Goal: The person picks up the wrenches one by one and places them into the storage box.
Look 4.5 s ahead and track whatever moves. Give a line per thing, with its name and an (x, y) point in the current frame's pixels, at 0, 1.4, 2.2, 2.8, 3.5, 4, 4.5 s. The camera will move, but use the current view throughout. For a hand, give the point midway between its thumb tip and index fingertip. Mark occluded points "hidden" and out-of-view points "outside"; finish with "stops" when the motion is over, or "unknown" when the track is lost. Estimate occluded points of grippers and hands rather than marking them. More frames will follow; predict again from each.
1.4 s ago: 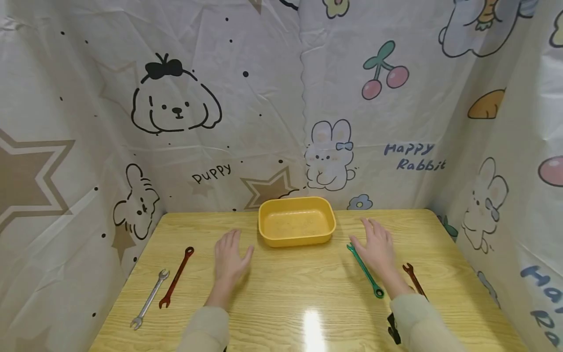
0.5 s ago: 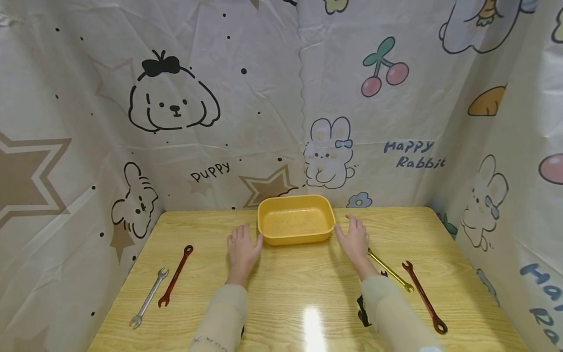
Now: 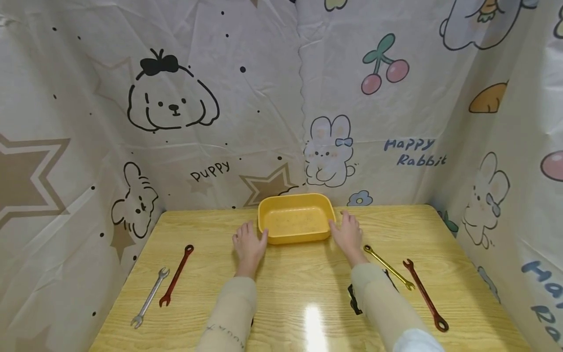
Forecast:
yellow plastic storage box: (296, 219) (297, 219) (296, 222) (296, 226) (296, 231) (295, 235) (296, 240)
left hand: (259, 224) (262, 224) (262, 227) (260, 230) (260, 235) (259, 239) (258, 245)
right hand: (334, 215) (331, 217) (331, 221) (331, 223) (331, 228) (331, 233) (332, 238)

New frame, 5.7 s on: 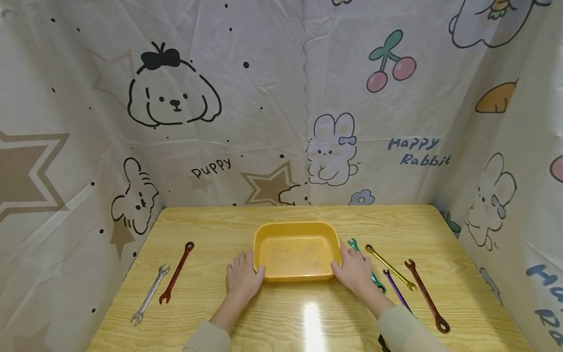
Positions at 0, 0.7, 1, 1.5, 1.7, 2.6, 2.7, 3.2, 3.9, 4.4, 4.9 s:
yellow plastic storage box: (297, 251) (297, 258) (298, 261) (297, 264) (298, 266) (298, 272) stops
left hand: (257, 257) (257, 262) (256, 265) (256, 269) (255, 270) (255, 276) (255, 277) (255, 276) (255, 265) stops
right hand: (335, 250) (336, 259) (337, 263) (337, 266) (338, 268) (340, 275) stops

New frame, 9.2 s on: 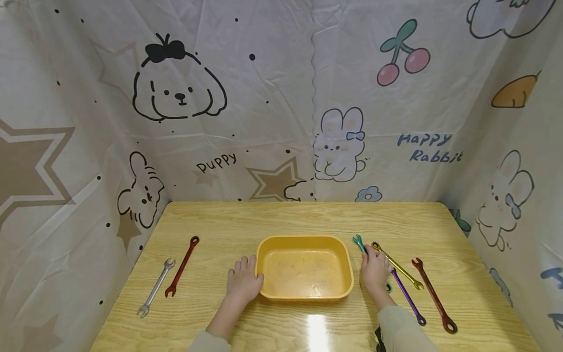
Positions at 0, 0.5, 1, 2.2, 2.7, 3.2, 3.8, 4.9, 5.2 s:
teal green wrench: (372, 263) (372, 262) (373, 260) (363, 251) (354, 247) (342, 246) (326, 249) (310, 260) (308, 263)
right hand: (361, 246) (362, 246) (362, 246) (351, 236) (343, 234) (331, 235) (314, 240) (296, 253) (294, 256)

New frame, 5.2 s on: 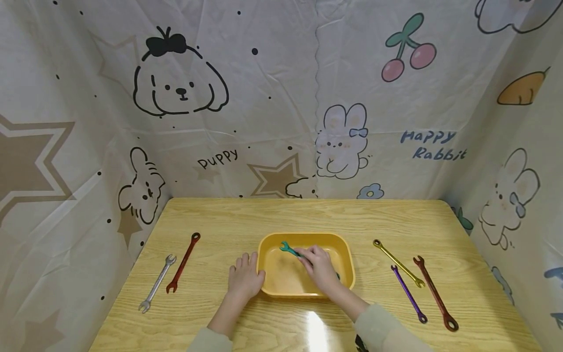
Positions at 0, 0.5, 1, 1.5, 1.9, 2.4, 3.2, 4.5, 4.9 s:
teal green wrench: (310, 261) (309, 263) (306, 266) (305, 268) (303, 270) stops
right hand: (296, 253) (294, 256) (290, 261) (289, 264) (288, 267) (288, 269) (287, 270) (293, 257) (304, 245)

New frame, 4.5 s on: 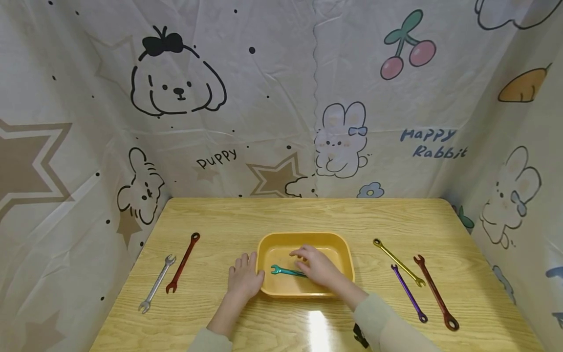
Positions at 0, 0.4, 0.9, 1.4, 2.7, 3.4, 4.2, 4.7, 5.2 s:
right hand: (292, 257) (303, 245) (319, 237) (334, 237) (360, 246) (374, 254) (385, 259) (390, 263) (394, 266)

